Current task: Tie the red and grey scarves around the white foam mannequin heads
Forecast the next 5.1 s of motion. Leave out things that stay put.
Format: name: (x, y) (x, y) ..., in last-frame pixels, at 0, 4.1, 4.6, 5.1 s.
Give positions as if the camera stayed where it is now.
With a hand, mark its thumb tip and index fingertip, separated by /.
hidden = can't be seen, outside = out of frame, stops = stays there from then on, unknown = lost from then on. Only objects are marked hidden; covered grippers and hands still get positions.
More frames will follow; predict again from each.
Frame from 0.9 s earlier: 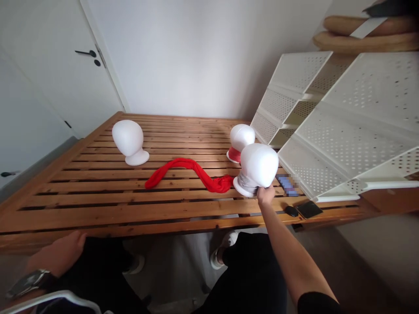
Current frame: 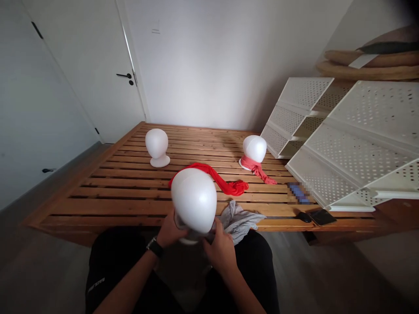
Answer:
white foam mannequin head: (194, 202) (206, 189) stops
grey scarf: (234, 223) (189, 215) (194, 219) (205, 216)
left hand: (187, 223)/(184, 210) (187, 199)/(189, 204) (198, 209)/(196, 212) (185, 200)/(184, 204)
right hand: (207, 239)/(211, 222) (221, 194)/(220, 197) (199, 214)/(194, 221) unknown

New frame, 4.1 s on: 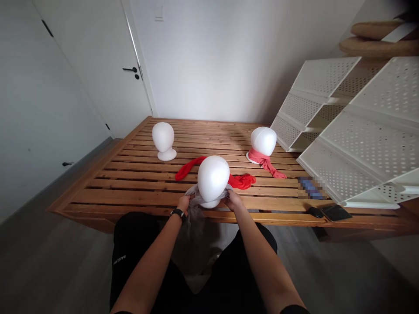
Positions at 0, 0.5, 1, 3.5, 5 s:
white foam mannequin head: (213, 180) (213, 180) (213, 180) (151, 156) (156, 154)
grey scarf: (196, 206) (200, 210) (212, 208) (214, 163) (214, 163)
left hand: (193, 191)/(195, 196) (204, 201)/(202, 203) (191, 192)/(190, 196) (164, 169)/(154, 166) (190, 201)/(184, 180)
right hand: (227, 186)/(226, 190) (205, 205)/(201, 212) unknown

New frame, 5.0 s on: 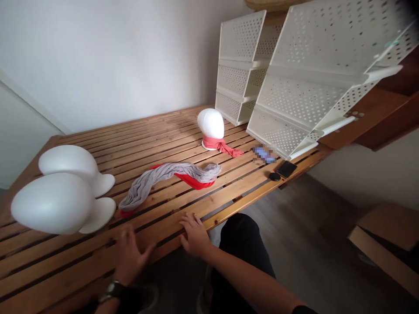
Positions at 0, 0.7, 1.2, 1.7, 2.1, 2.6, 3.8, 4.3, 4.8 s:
white foam mannequin head: (211, 127) (212, 127) (215, 118) (171, 203) (145, 234) (147, 220) (152, 218) stops
coral red scarf: (219, 145) (217, 145) (223, 140) (191, 235) (174, 264) (165, 251) (155, 250) (163, 251) (163, 250)
left hand: (152, 242)/(130, 222) (189, 244)/(188, 213) (190, 244)/(188, 214) (170, 247)/(166, 228) (157, 282)/(145, 257) (167, 241)/(145, 225) (148, 250)/(152, 241) unknown
right hand: (182, 236)/(179, 222) (217, 145)/(222, 139) (228, 137)/(231, 136) unknown

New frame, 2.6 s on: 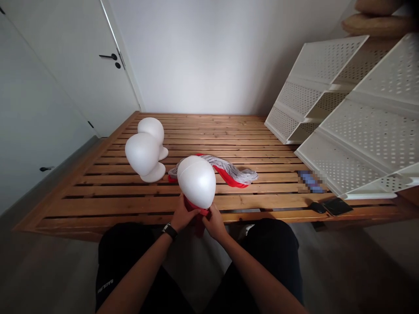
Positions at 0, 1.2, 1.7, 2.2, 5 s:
white foam mannequin head: (196, 184) (201, 184) (201, 184) (201, 184) (128, 192)
coral red scarf: (198, 215) (189, 210) (195, 214) (195, 213) (208, 161)
left hand: (200, 209)/(186, 191) (184, 208)/(187, 205) unknown
right hand: (205, 217)/(202, 209) (209, 203)/(210, 207) (206, 205)/(202, 207) (203, 209)/(203, 209) (201, 232)/(196, 207)

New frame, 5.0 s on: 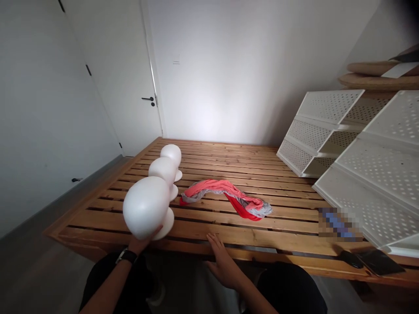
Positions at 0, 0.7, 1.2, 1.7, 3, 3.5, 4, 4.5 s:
right hand: (210, 265)/(206, 234) (217, 270)/(210, 243) (232, 283)/(226, 251) (238, 275)/(233, 244) (232, 278)/(236, 246) stops

